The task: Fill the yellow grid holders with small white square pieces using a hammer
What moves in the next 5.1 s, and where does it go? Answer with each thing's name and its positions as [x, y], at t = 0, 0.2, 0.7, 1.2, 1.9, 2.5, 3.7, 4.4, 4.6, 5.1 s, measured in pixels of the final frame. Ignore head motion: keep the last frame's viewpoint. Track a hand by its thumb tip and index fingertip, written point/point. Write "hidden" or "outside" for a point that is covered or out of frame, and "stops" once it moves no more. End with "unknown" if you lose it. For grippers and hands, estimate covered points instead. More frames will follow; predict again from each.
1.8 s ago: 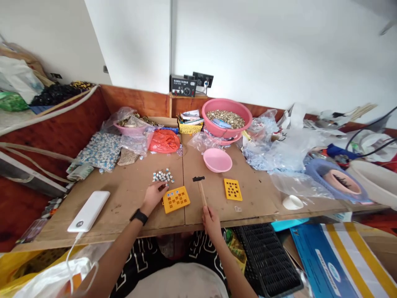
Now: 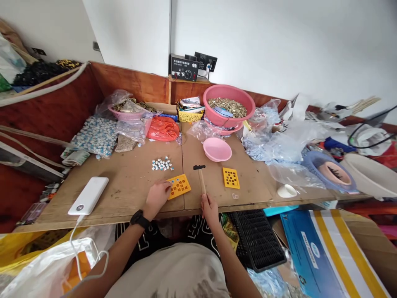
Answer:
small wooden-handled hammer: hidden [194, 183] [182, 194] [203, 183] [200, 185] [205, 195] [201, 188] stops
left hand: [169, 187]/[173, 189] [169, 186]/[173, 187] [159, 187]/[160, 185] [173, 169]/[173, 170] [177, 187]/[178, 187] [172, 190]/[173, 184] [171, 169]/[174, 170] [181, 183]/[185, 186] [180, 184]/[183, 187] [180, 181]/[180, 175]

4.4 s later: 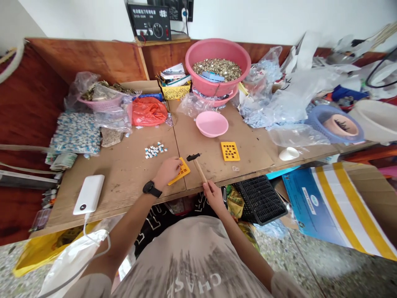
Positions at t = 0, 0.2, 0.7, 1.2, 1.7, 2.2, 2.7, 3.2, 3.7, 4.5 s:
left hand: [179, 167]/[183, 169] [177, 168]/[181, 170] [176, 166]/[175, 160] [164, 149]/[165, 149] [167, 153]/[168, 154] [183, 162]/[182, 165] [181, 166]/[181, 167] [155, 158]/[157, 157] [163, 154]/[165, 156] [173, 163]/[173, 165]
right hand: [205, 184]/[205, 191] [205, 184]/[203, 189] [205, 185]/[203, 182] [205, 181]/[204, 182] [205, 181]/[204, 181] [206, 180]/[204, 183] [204, 183]/[203, 185] stops

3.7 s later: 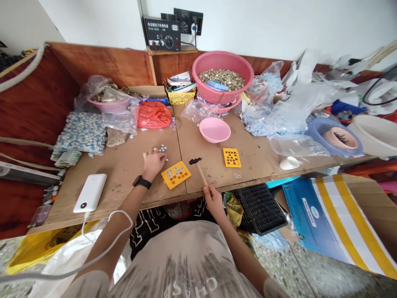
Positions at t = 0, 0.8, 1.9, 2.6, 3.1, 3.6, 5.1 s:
small wooden-handled hammer: [200, 172] [200, 172] [190, 182] [196, 177] [198, 176] [197, 177] [193, 181]
left hand: [165, 157]/[167, 158] [174, 166]/[174, 168] [159, 170]/[160, 168] [153, 158]/[155, 157] [154, 167]/[156, 166] [161, 172]/[161, 171] [147, 163]/[147, 160]
right hand: [205, 188]/[203, 191] [206, 188]/[204, 192] [201, 196]/[199, 196] [203, 192]/[201, 194] [203, 192]/[202, 195] [204, 192]/[202, 195] [200, 197]/[199, 197]

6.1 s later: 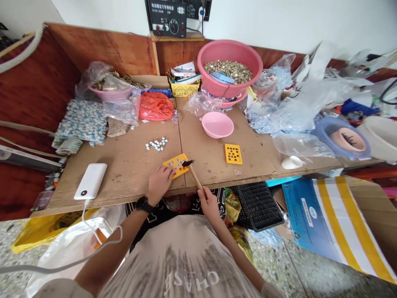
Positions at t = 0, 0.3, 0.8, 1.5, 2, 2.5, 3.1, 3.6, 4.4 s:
small wooden-handled hammer: [194, 175] [194, 175] [190, 178] [195, 168] [201, 166] [201, 166] [200, 167] [195, 174] [188, 174]
yellow grid holder: [177, 166] [176, 166] [179, 166] [179, 161] [182, 160] [182, 161] [182, 162] [182, 160] [178, 161]
left hand: [174, 171]/[174, 173] [172, 171]/[173, 171] [171, 171]/[168, 168] [157, 152]/[159, 150] [174, 163]/[175, 162] [179, 170]/[181, 170] [179, 169]/[181, 172] [178, 167]/[180, 165] [161, 161]/[162, 160]
right hand: [199, 191]/[198, 191] [200, 191]/[198, 191] [199, 193]/[196, 190] [201, 184]/[199, 186] [204, 182]/[202, 191] [204, 182]/[202, 190] [204, 182]/[202, 189] [203, 189]/[201, 188] [200, 188]/[198, 186]

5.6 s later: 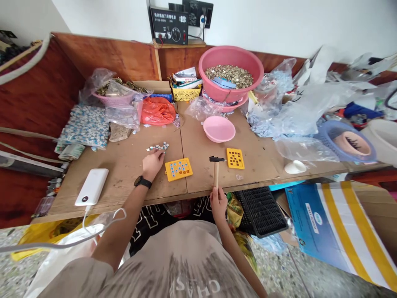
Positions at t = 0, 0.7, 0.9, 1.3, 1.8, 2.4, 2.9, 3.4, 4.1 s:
small wooden-handled hammer: hidden [218, 173] [217, 173] [217, 173] [218, 173] [193, 179] [194, 176] [195, 170] [203, 168]
left hand: [163, 155]/[164, 153] [165, 162]/[165, 160] [177, 168]/[177, 165] [183, 173]/[180, 174] [180, 173]/[179, 172] [177, 173]/[173, 165] [148, 160]/[150, 159] [157, 155]/[158, 157] [181, 171]/[183, 174]

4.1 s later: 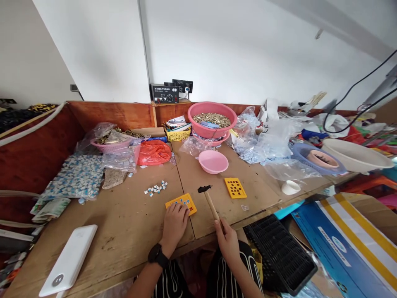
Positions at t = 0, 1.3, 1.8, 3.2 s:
small wooden-handled hammer: [210, 203] [209, 208] [213, 199] [212, 215]
left hand: [187, 211]/[189, 214] [147, 202]/[148, 201] [174, 204]/[175, 204] [187, 225]/[177, 204]
right hand: [217, 221]/[214, 222] [218, 228]/[216, 227] [220, 216]/[222, 227] [226, 238]/[221, 234]

